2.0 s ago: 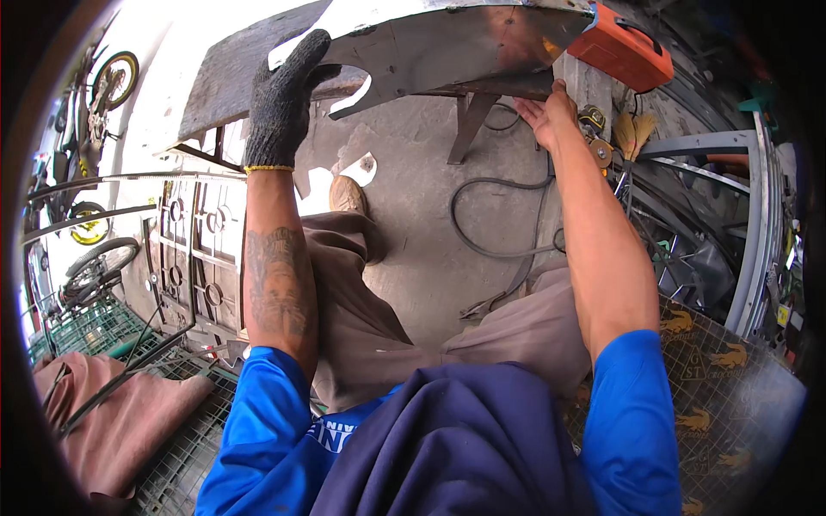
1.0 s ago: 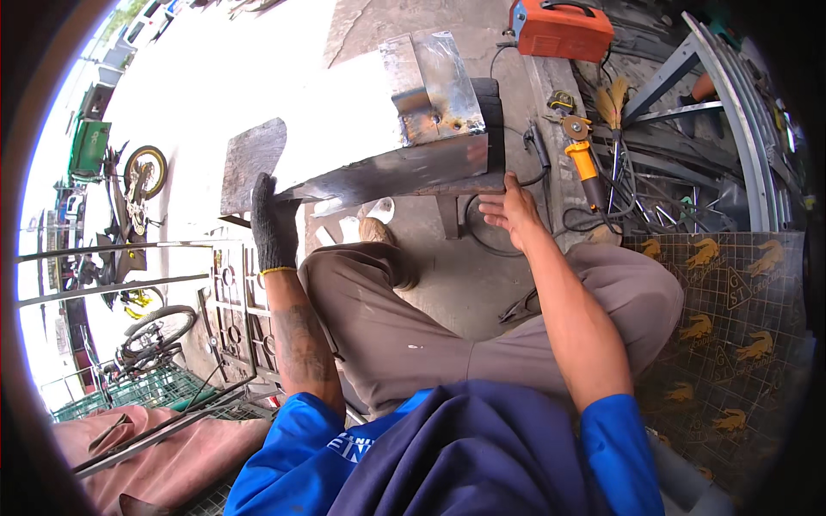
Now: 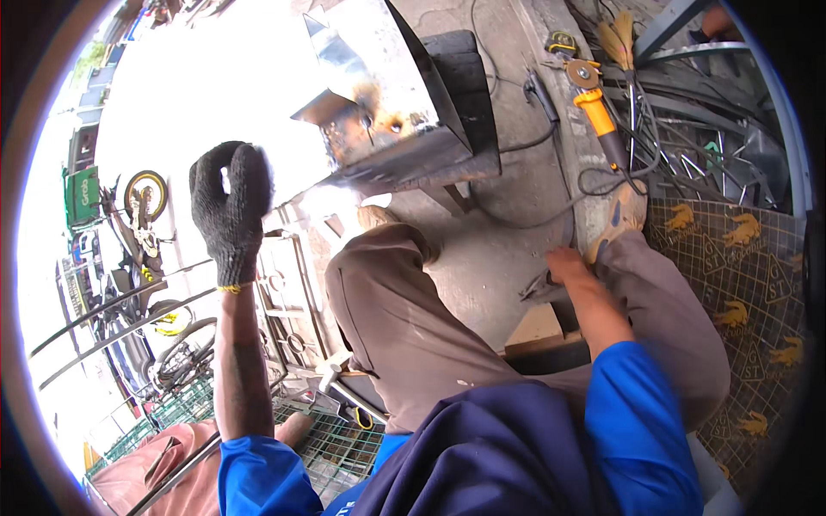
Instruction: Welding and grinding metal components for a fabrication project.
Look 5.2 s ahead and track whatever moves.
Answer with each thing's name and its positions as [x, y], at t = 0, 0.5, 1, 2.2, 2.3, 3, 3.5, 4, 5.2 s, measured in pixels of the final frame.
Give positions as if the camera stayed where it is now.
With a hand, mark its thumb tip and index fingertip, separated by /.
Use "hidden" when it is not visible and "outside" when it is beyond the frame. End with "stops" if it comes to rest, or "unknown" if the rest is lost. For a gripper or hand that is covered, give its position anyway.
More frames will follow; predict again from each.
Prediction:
sheet metal stove box: [355, 110] [327, 102] [339, 106] [351, 116] [351, 118] [346, 112] [355, 111] stops
welding ground clamp: [537, 286] [536, 283] [514, 238] [545, 236] [519, 236] [621, 90] [489, 2] [484, 39] [461, 40]
left hand: [244, 155]/[240, 150] [216, 163]/[213, 154] [246, 145]/[239, 142] [247, 149]/[239, 144] [247, 148]/[237, 143] [248, 151]/[241, 147] [236, 157]/[236, 154] [227, 165]/[231, 162] [235, 159]/[236, 160]
right hand: [555, 273]/[551, 261] [543, 284]/[536, 275] [528, 253]/[536, 233] [520, 244]/[531, 246] [495, 249]/[506, 252] [640, 53]/[609, 50] [504, 36]/[514, 7] [513, 41]/[491, 15] [478, 42]/[461, 24]

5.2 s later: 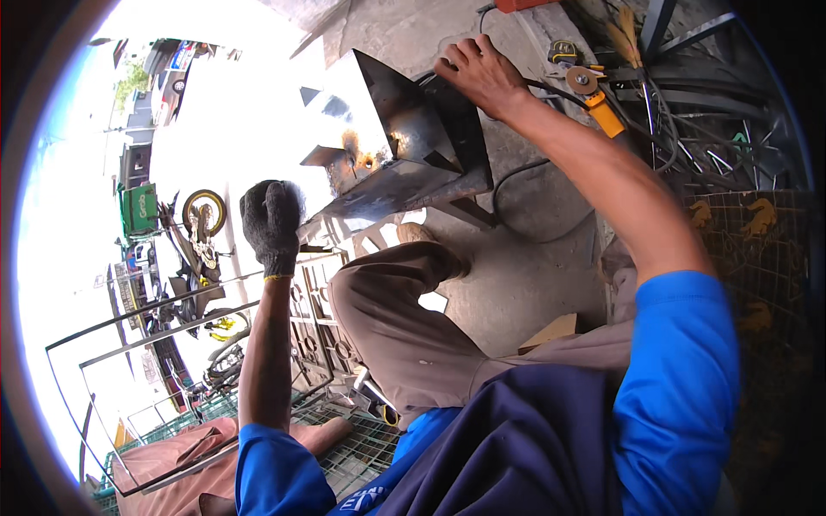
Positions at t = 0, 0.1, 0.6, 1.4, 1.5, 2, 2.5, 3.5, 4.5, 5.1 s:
sheet metal stove box: [368, 144] [370, 142] [367, 140] [370, 141] [367, 139] [382, 136] [368, 145] [351, 165] [339, 159] [351, 158]
black electrode holder: [555, 115] [555, 115] [555, 115] [555, 115] [555, 115] [555, 115] [555, 115] [546, 103] [537, 154] [525, 231]
left hand: [276, 188]/[278, 188] [277, 186]/[278, 186] [277, 187]/[278, 187] [277, 187]/[279, 188] [277, 188]/[279, 188] [282, 183]/[284, 182] [271, 199]/[266, 190] [268, 215]/[262, 207] [296, 184]/[286, 181] [297, 174]/[285, 163]
right hand: [467, 73]/[447, 60] [470, 74]/[447, 59] [497, 98]/[491, 82] [480, 89]/[461, 60] [482, 91]/[452, 53] [558, 55]/[566, 46] [563, 174]/[570, 166] [556, 130]/[566, 122] [572, 179]/[576, 178] [603, 222]/[591, 212]

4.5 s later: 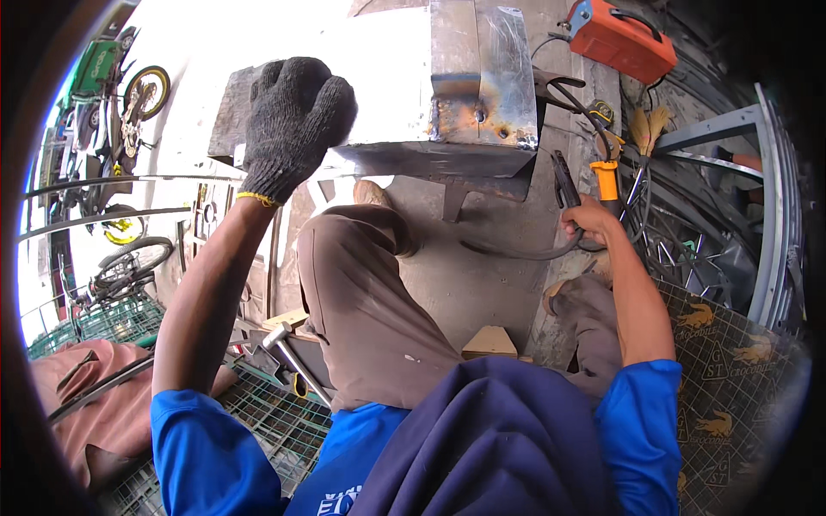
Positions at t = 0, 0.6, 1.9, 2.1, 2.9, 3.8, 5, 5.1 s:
sheet metal stove box: [407, 93] [395, 117] [400, 108] [405, 105] hidden [393, 108] stops
black electrode holder: [568, 191] [647, 290] [529, 255] [521, 258] [513, 251] [532, 252] [572, 310] [552, 304]
left hand: [344, 92]/[326, 82] [345, 81]/[329, 61] [331, 67]/[312, 59] [333, 65]/[310, 57] unknown
right hand: [563, 218]/[567, 219] [646, 288]/[625, 272] [543, 292]/[559, 257] [538, 289]/[551, 255] [532, 287]/[549, 255] [546, 294]/[563, 257] [569, 305]/[585, 268] [561, 298]/[574, 260]

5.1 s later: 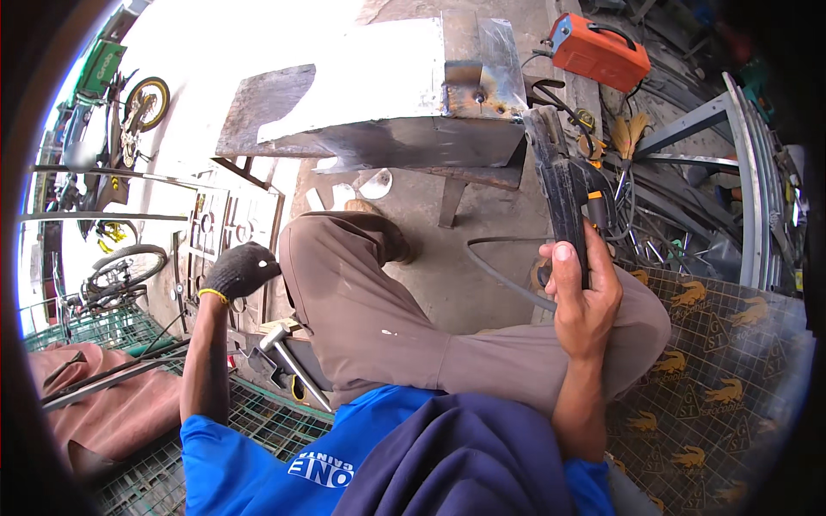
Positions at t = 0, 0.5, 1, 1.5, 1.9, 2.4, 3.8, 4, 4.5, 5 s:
black electrode holder: [560, 191] [552, 195] [558, 190] [545, 187] [545, 188] [552, 187] [545, 186] [543, 186] [554, 186] [545, 187]
left hand: [282, 268]/[278, 255] [331, 69]/[331, 48] [330, 64]/[322, 43] [330, 65]/[322, 44] [330, 73]/[330, 48] [325, 70]/[327, 48] [328, 67]/[321, 43] stops

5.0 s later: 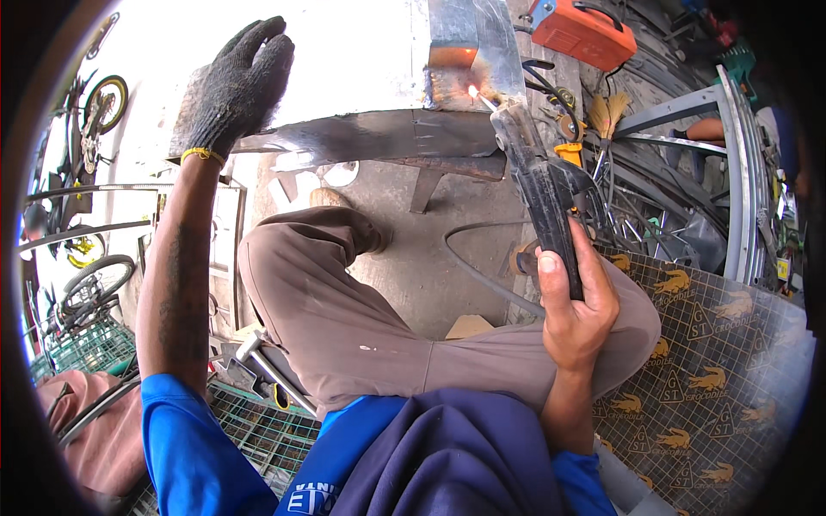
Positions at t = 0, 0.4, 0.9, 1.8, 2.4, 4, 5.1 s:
left hand: [281, 46]/[270, 22] [278, 46]/[268, 25] [281, 49]/[279, 24] [283, 48]/[280, 25] [280, 46]/[274, 24] [283, 51]/[287, 30] [284, 52]/[285, 28]

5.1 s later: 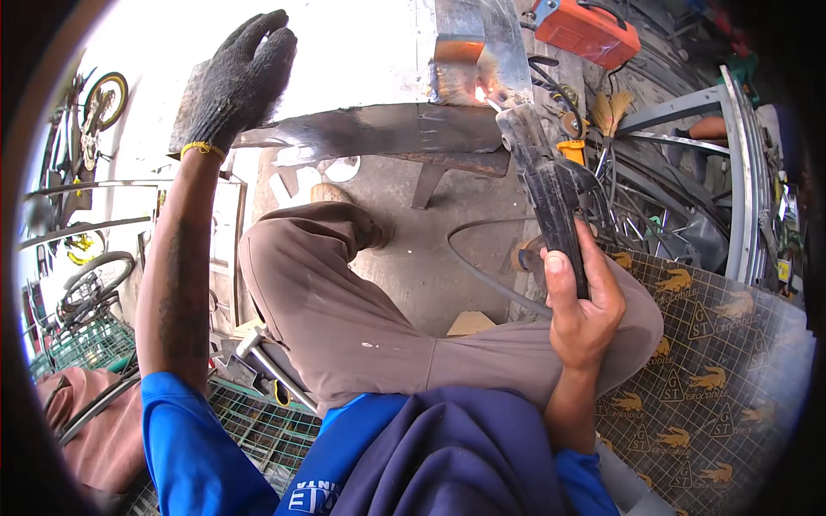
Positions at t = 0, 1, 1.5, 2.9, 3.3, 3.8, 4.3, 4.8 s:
sheet metal stove box: [394, 70] [393, 69] [392, 69] [377, 66] [380, 74] [395, 74] [387, 67] [387, 55]
black electrode holder: [546, 188] [546, 188] [546, 191] [645, 199] [651, 203] [642, 197] [639, 195] [652, 202]
left hand: [288, 45]/[289, 22] [290, 50]/[287, 20] [278, 45]/[279, 19] [276, 59]/[260, 93] [285, 50]/[274, 86] [294, 78]/[281, 103] [297, 66]/[277, 104] [311, 14]/[296, 37]
right hand: [552, 259]/[569, 224] [552, 260]/[569, 225] [550, 260]/[569, 222] [650, 235]/[619, 220] [654, 233]/[620, 226] [644, 231]/[613, 218] [646, 231]/[615, 213] [655, 239]/[627, 227]

